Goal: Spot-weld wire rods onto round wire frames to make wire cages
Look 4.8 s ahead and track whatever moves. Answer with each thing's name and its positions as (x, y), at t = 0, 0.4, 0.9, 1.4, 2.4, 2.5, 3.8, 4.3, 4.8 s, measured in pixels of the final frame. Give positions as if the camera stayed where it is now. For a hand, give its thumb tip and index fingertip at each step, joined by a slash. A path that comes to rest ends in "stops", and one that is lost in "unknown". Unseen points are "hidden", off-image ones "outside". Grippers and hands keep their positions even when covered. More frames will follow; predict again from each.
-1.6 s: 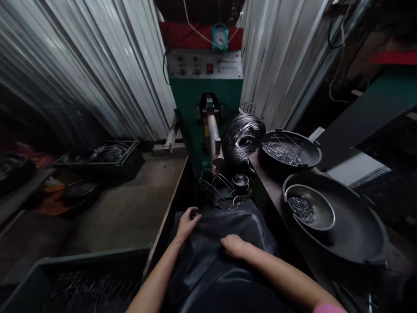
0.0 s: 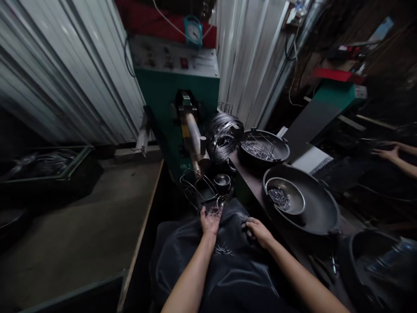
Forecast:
round wire rack frame: (201, 193) (189, 201) (187, 212) (184, 259) (191, 199) (189, 200) (194, 191) (194, 179) (191, 171)
handful of short wire rods: (245, 223) (247, 227) (246, 223) (246, 227) (246, 225) (246, 225) (241, 213) (224, 185) (211, 179)
left hand: (205, 208)/(210, 207) (196, 213)/(196, 216) (180, 235)/(178, 233) (166, 273)/(153, 263) (174, 215)/(160, 203) (174, 216)/(160, 205) (172, 198)/(166, 204) (175, 180)/(167, 189) (171, 174)/(162, 183)
right hand: (246, 224)/(244, 223) (245, 225)/(246, 225) (246, 224)/(245, 222) (246, 226)/(246, 225) (246, 222)/(246, 222) (245, 222)/(246, 222) (241, 214)/(240, 213) (228, 185)/(226, 185) (214, 181)/(211, 182)

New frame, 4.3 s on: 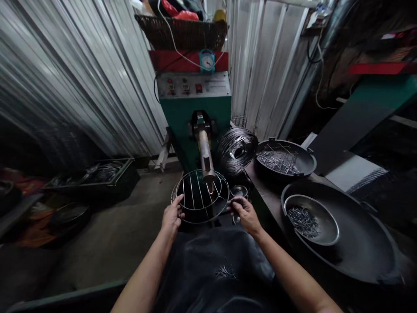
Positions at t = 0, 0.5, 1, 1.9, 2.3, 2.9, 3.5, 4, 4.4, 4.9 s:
handful of short wire rods: (231, 203) (217, 196) (215, 201) (215, 198) (236, 210) (251, 235) (249, 230) (219, 204) (217, 204) (215, 201)
right hand: (234, 204)/(233, 203) (220, 198)/(218, 199) (216, 203)/(214, 203) (215, 199)/(213, 200) (238, 210)/(235, 206) (250, 236)/(250, 235) (246, 229)/(246, 229) (218, 204)/(217, 205) (217, 206)/(215, 206) (216, 203)/(214, 203)

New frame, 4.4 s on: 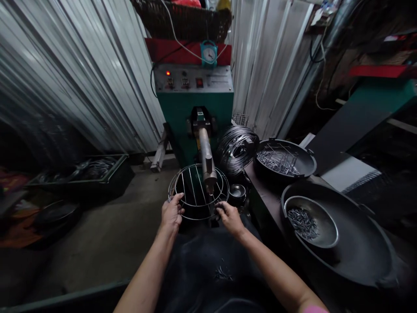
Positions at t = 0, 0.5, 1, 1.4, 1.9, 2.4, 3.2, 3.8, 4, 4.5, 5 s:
handful of short wire rods: (217, 205) (215, 203) (214, 200) (214, 201) (238, 220) (226, 212) (213, 205) (213, 200) (217, 199) (247, 235) (215, 205)
right hand: (217, 208)/(215, 208) (216, 205)/(214, 204) (215, 201)/(213, 201) (214, 201)/(212, 201) (239, 221)/(235, 218) (227, 214)/(223, 213) (214, 206)/(211, 206) (214, 200)/(210, 201) (218, 200)/(214, 198) (248, 234)/(243, 234) (219, 207)/(216, 205)

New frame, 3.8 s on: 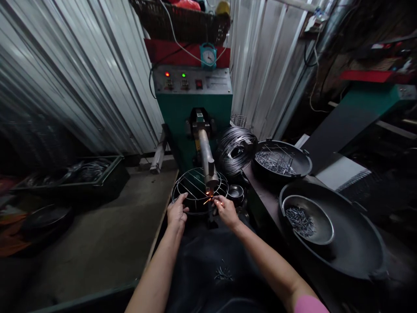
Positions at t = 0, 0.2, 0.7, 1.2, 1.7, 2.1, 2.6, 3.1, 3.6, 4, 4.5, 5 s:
handful of short wire rods: (214, 200) (217, 199) (247, 234) (216, 205) (216, 205) (214, 201) (214, 199) hidden hidden hidden hidden hidden
left hand: (187, 193)/(181, 198) (187, 193)/(181, 199) (182, 192)/(179, 199) (191, 199)/(181, 204) (192, 198)/(180, 202) (191, 198)/(179, 204) (191, 197)/(180, 204) (183, 201)/(179, 208) (179, 259)/(174, 254) (184, 258)/(179, 252) (189, 257)/(181, 250) (163, 192)/(162, 194)
right hand: (214, 200)/(210, 201) (218, 200)/(214, 198) (248, 233)/(243, 234) (221, 207)/(217, 205) (216, 206)/(213, 205) (215, 203)/(211, 203) (215, 200)/(211, 201) (230, 221)/(227, 217) (225, 276)/(224, 269) (224, 281)/(223, 277) (233, 283)/(229, 279) (237, 272)/(234, 271)

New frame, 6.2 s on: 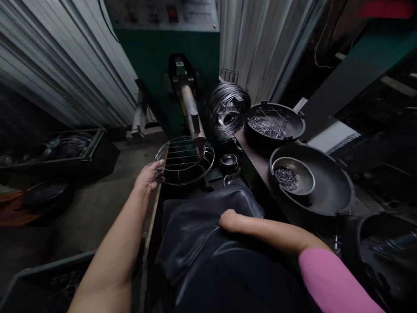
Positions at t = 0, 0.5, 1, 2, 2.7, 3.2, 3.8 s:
handful of short wire rods: hidden (230, 210) (235, 206) (240, 196) (217, 168) (207, 166) (206, 163)

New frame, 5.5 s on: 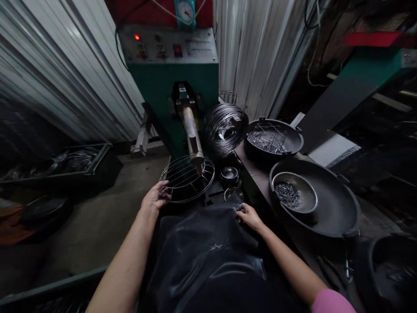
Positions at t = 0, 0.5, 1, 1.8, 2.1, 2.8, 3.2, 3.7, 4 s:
handful of short wire rods: (238, 210) (239, 209) (235, 209) (205, 183) (205, 182) (205, 183) (204, 181) (204, 179) (203, 177)
right hand: (237, 213)/(237, 211) (237, 213)/(237, 211) (235, 214)/(235, 213) (203, 186)/(202, 185) (203, 184)/(202, 183) (203, 184)/(202, 184) (204, 183)/(202, 183) (204, 180)/(202, 180) (203, 179)/(201, 180)

